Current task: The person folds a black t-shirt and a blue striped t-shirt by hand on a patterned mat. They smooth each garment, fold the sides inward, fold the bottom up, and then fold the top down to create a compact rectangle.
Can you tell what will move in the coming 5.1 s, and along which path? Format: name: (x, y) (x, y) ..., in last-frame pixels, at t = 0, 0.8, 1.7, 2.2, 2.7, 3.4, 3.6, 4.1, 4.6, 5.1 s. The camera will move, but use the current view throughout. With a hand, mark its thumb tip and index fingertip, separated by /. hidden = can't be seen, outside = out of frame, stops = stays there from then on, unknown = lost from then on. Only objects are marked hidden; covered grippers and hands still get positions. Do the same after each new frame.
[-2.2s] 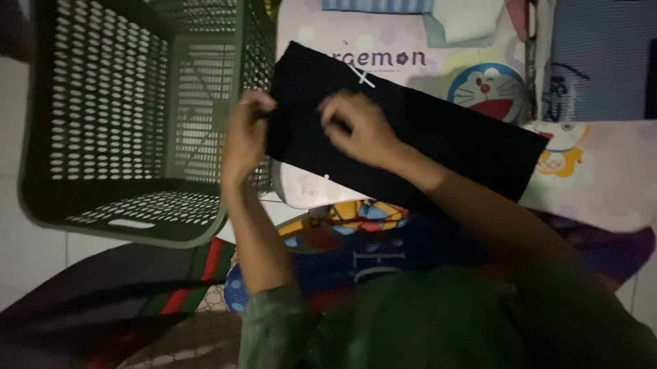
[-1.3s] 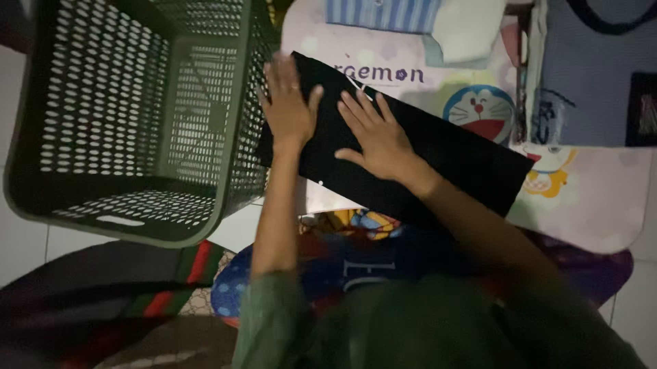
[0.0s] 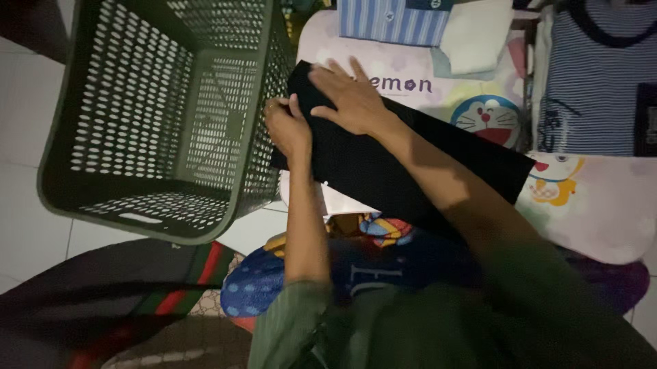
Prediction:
black t-shirt with white lettering: (395, 152) (404, 159) (404, 159) (404, 159) (406, 158) (411, 158) stops
left hand: (292, 97)/(286, 104) (346, 104)/(320, 70) (421, 170)/(397, 123) (372, 159)/(356, 133) (301, 159)/(296, 141) (297, 89)/(296, 91) (298, 83)/(295, 86) (303, 87)/(296, 74) (331, 101)/(318, 69) (330, 133)/(315, 102)
right hand: (314, 114)/(315, 75) (366, 150)/(374, 101) (429, 196)/(455, 147) (429, 181)/(437, 148) (342, 169)/(338, 164) (361, 116)/(370, 93) (363, 114)/(373, 87) (335, 100)/(334, 76) (333, 144)/(330, 96) (349, 168)/(350, 118)

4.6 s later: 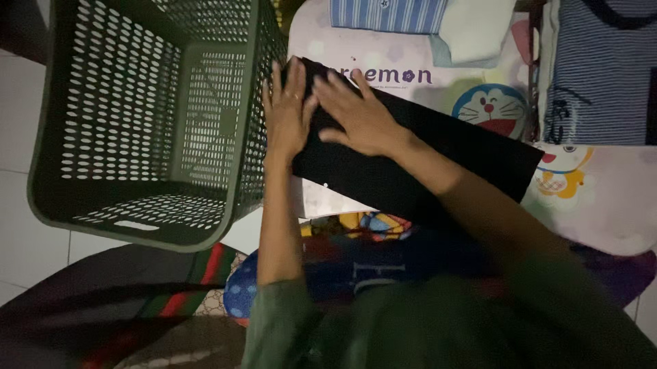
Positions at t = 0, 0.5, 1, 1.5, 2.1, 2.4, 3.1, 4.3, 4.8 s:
left hand: (317, 94)/(301, 60) (318, 127)/(300, 95) (275, 146)/(269, 150) (274, 149)/(267, 138) (310, 150)/(283, 123) (358, 143)/(320, 103) (436, 161)/(429, 114) (438, 210)/(474, 188) (452, 245)/(491, 192)
right hand: (321, 139)/(315, 88) (339, 163)/(337, 111) (333, 164)/(320, 163) (322, 181)/(316, 151) (322, 191)/(314, 141) (354, 163)/(372, 113) (423, 170)/(457, 118) (513, 182)/(545, 165) (536, 178)/(544, 159)

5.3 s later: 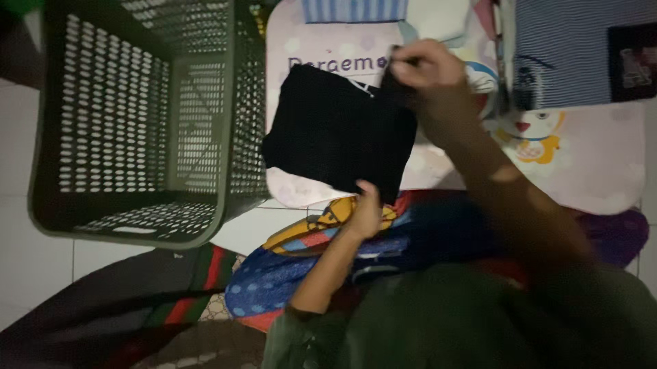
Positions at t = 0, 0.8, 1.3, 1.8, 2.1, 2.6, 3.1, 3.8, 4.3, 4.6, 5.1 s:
black t-shirt with white lettering: (344, 131) (328, 127) (328, 130) (331, 123) (334, 128) (334, 128) (346, 123) (354, 114) (355, 118) (355, 118) (360, 122)
left hand: (384, 185)/(387, 164) (281, 150)/(243, 134) (275, 157)/(241, 141) (322, 109)/(314, 70) (333, 108)/(311, 66) (344, 123)/(327, 81) (355, 119)/(325, 82) (355, 110)/(327, 74) (360, 136)/(332, 100) (362, 183)/(341, 142) (329, 191)/(333, 174)
right hand: (396, 71)/(397, 60) (301, 69)/(307, 56) (295, 73)/(300, 68) (321, 118)/(323, 71) (337, 139)/(366, 82) (375, 148)/(408, 94) (404, 79)/(411, 75) (352, 113)/(362, 62) (363, 131)/(379, 77) (384, 162)/(381, 126) (404, 164)/(399, 155)

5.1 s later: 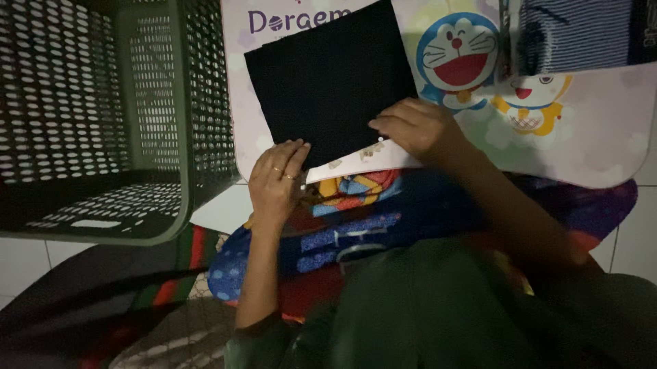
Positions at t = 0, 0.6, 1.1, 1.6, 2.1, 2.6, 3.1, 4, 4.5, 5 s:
black t-shirt with white lettering: (333, 84) (338, 87) (341, 92) (342, 94) (342, 94) (333, 95) (341, 89) outside (324, 60) (322, 60)
left hand: (304, 165)/(306, 146) (308, 170)/(308, 167) (314, 180)/(315, 185) (367, 195)/(336, 147) (358, 139)/(340, 95) (381, 89)/(391, 44) (388, 29)/outside (256, 75)/(236, 51) (298, 143)/(290, 147) (299, 143)/(289, 149)
right hand: (385, 131)/(378, 122) (426, 127)/(422, 124) (427, 123)/(428, 120) (368, 166)/(367, 129) (366, 142)/(383, 87) (378, 118)/(406, 60) (398, 140)/(446, 83) (418, 43)/(419, 28) (412, 115)/(398, 109) (313, 54)/(318, 51)

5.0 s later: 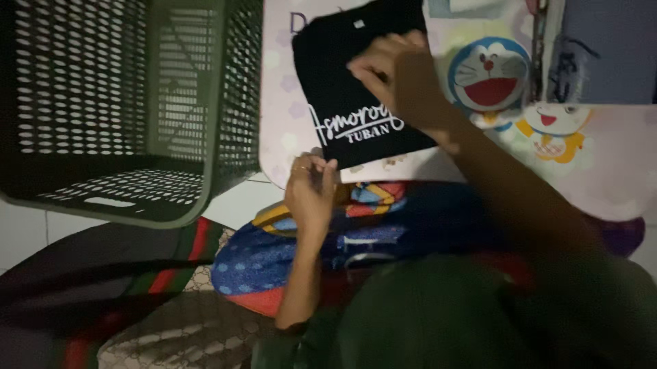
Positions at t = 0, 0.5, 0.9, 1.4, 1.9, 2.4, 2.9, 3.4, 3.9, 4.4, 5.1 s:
black t-shirt with white lettering: (368, 84) (360, 77) (359, 81) (360, 83) (361, 88) (361, 88) (361, 88) (361, 88) (361, 88) (355, 105) outside
left hand: (332, 160)/(321, 165) (333, 162)/(316, 159) (327, 164)/(304, 141) (334, 164)/(316, 150) (371, 125)/(317, 79) (371, 116)/(308, 57) (356, 120)/(309, 79) (366, 151)/(317, 112) (352, 151)/(297, 121) (323, 130)/(296, 116) outside
right hand: (356, 77)/(361, 73) (286, 33)/(293, 31) (298, 37)/(301, 30) (326, 86)/(317, 72) (364, 125)/(378, 66) (378, 85)/(408, 24) (377, 115)/(415, 53) (381, 142)/(417, 80) (390, 135)/(435, 78) (403, 120)/(416, 95) outside

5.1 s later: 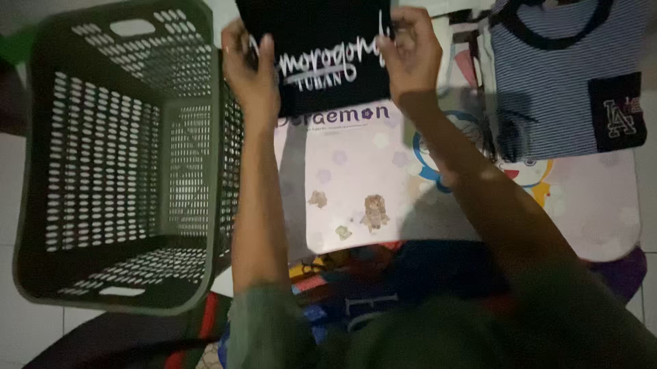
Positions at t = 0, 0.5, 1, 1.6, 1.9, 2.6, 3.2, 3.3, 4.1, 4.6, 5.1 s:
black t-shirt with white lettering: (318, 41) (322, 14) (318, 17) (331, 15) stops
blue striped t-shirt with dark collar: (567, 77) (567, 77) (567, 77) (567, 77) (567, 77) (565, 65) (561, 89) (525, 96) (396, 158) (387, 165) (384, 163)
left hand: (270, 42)/(251, 22) (279, 43)/(261, 35) (283, 43)/(259, 25) (344, 63)/(319, 39) (482, 83)/(485, 63) (525, 8)/outside (543, 33)/(571, 20) (461, 52)/(493, 41) (259, 177)/(262, 163) (323, 203)/(309, 179) (318, 255)/(328, 244)
right hand: (379, 39)/(389, 16) (372, 17)/outside (361, 51)/(379, 14) (422, 44)/(447, 2) (596, 36)/(626, 11) (646, 45)/(655, 42) (545, 122)/(543, 96) (489, 141)/(502, 117) (319, 246)/(299, 229) (402, 184)/(410, 169) (418, 182)/(423, 164)

